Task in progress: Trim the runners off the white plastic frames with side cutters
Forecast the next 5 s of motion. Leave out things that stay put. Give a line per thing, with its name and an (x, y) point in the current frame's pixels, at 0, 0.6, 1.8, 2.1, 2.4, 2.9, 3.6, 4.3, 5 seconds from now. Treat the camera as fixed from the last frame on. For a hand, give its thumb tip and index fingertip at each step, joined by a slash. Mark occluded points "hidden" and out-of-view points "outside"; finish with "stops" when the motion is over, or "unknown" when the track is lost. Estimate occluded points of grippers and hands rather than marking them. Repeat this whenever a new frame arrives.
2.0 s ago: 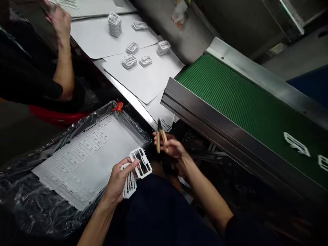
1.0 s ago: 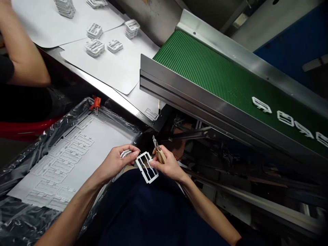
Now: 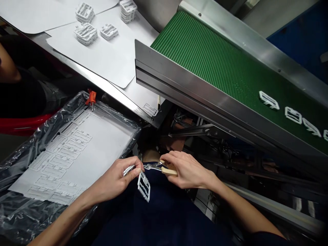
side cutters with tan handles: (161, 167) (162, 175) (162, 152) (172, 151) (166, 161) (166, 161) (165, 151) (158, 156) (147, 157)
stack of white plastic frames: (129, 170) (130, 175) (143, 172) (135, 180) (136, 180) (136, 181) (131, 168) (128, 171) (135, 167)
white plastic frame: (144, 186) (144, 190) (151, 182) (141, 175) (141, 173) (141, 174) (135, 160) (133, 161) (137, 160)
left hand: (143, 167)/(141, 174) (145, 171)/(141, 179) (157, 175)/(159, 163) (144, 158)/(153, 158) (141, 156)/(153, 156) (143, 157)/(153, 158) (133, 145)/(143, 142) (129, 148)/(140, 144) (139, 148)/(140, 143)
right hand: (172, 176)/(162, 164) (177, 182)/(172, 173) (157, 162)/(161, 156) (173, 159)/(173, 154) (174, 166)/(167, 157) (175, 164)/(169, 159) (158, 160)/(160, 158) (150, 167)/(154, 163) (145, 163)/(145, 153)

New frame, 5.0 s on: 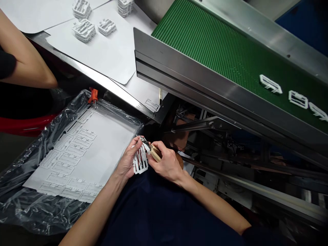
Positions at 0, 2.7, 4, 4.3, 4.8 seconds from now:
side cutters with tan handles: (152, 150) (236, 119) (176, 127) (172, 131) (173, 129)
stack of white plastic frames: (139, 161) hidden (150, 169) (131, 155) (131, 157)
white plastic frame: (270, 83) (209, 133) (159, 142) (157, 147) (155, 151)
right hand: (150, 156)/(149, 147) (232, 139)/(229, 128) (167, 140)/(169, 134) (162, 144)/(165, 138) (170, 131)/(166, 137)

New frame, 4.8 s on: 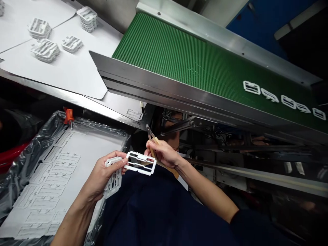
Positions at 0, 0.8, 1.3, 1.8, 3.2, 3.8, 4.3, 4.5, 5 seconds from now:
side cutters with tan handles: (153, 139) (148, 143) (147, 152) (156, 168) (151, 163) (154, 161) (156, 162) (156, 163) (157, 154)
stack of white plastic frames: (113, 177) (116, 176) (114, 168) (121, 182) (129, 169) (128, 185) (128, 188) (128, 188) (130, 185)
white plastic frame: (140, 163) (142, 165) (139, 173) (139, 190) (139, 186) (133, 180) (132, 183) (132, 184) (133, 179)
left hand: (129, 159)/(128, 159) (130, 157)/(129, 160) (129, 163)/(128, 168) (135, 177)/(135, 183) (142, 166)/(143, 165) (128, 163)/(142, 162) (129, 166)/(144, 168) (130, 167)/(144, 170) (129, 161)/(144, 162)
right hand: (149, 142)/(148, 147) (142, 160)/(145, 152) (141, 170)/(143, 161) (163, 173)/(157, 167) (143, 181)/(146, 171) (147, 169)/(150, 166) (164, 165)/(158, 159) (164, 165)/(160, 161) (157, 161)/(159, 160)

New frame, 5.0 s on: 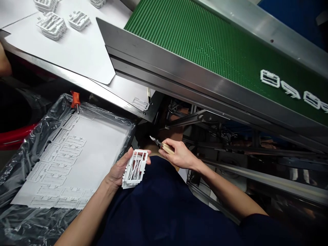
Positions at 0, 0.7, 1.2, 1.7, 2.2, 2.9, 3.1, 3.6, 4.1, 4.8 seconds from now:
side cutters with tan handles: (162, 145) (157, 150) (155, 150) (157, 148) (153, 148) (160, 149) (160, 149) (160, 146) (161, 143) (156, 145)
stack of white plastic frames: (133, 172) (134, 164) (133, 164) (133, 164) (131, 163) (130, 162) (131, 161) (132, 161) (131, 160) (129, 154)
white plastic frame: (136, 167) (140, 155) (139, 155) (139, 154) (137, 154) (134, 151) (135, 150) (136, 149) (135, 148) (131, 145)
left hand: (133, 149)/(148, 152) (133, 141)/(147, 141) (133, 140)/(148, 139) (132, 139)/(146, 139) (129, 139)/(143, 137) (122, 137)/(137, 133) (121, 137)/(136, 133) (122, 137)/(136, 132) (120, 136)/(134, 131) (118, 132)/(132, 128)
right hand: (161, 152)/(163, 151) (148, 158)/(152, 158) (147, 159)/(150, 158) (147, 158)/(150, 156) (144, 159)/(148, 155) (149, 155)/(150, 155) (149, 155)/(150, 154) (150, 151)/(152, 151) (150, 149)/(152, 149) (146, 152)/(147, 150)

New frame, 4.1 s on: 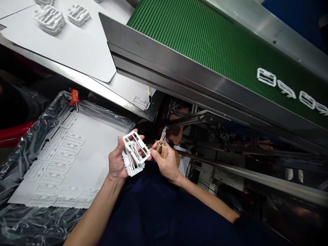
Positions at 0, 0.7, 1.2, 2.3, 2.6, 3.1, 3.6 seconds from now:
side cutters with tan handles: (162, 143) (158, 145) (165, 139) (140, 124) (124, 109) (109, 75) (108, 78)
stack of white plastic frames: (133, 160) (130, 154) (131, 152) (123, 130) (108, 108) (39, 11) (43, 8)
white plastic frame: (137, 148) (133, 145) (142, 139) (124, 128) hidden hidden hidden
left hand: (122, 136)/(136, 130) (120, 132)/(134, 128) (121, 130)/(136, 127) (110, 112)/(119, 112) (110, 106)/(101, 104) (35, 3)/outside outside
right hand: (152, 150)/(154, 149) (148, 152)/(149, 150) (151, 146)/(155, 145) (129, 132)/(135, 128) (114, 112)/(118, 111) (108, 77)/(108, 72) (107, 77)/(109, 72)

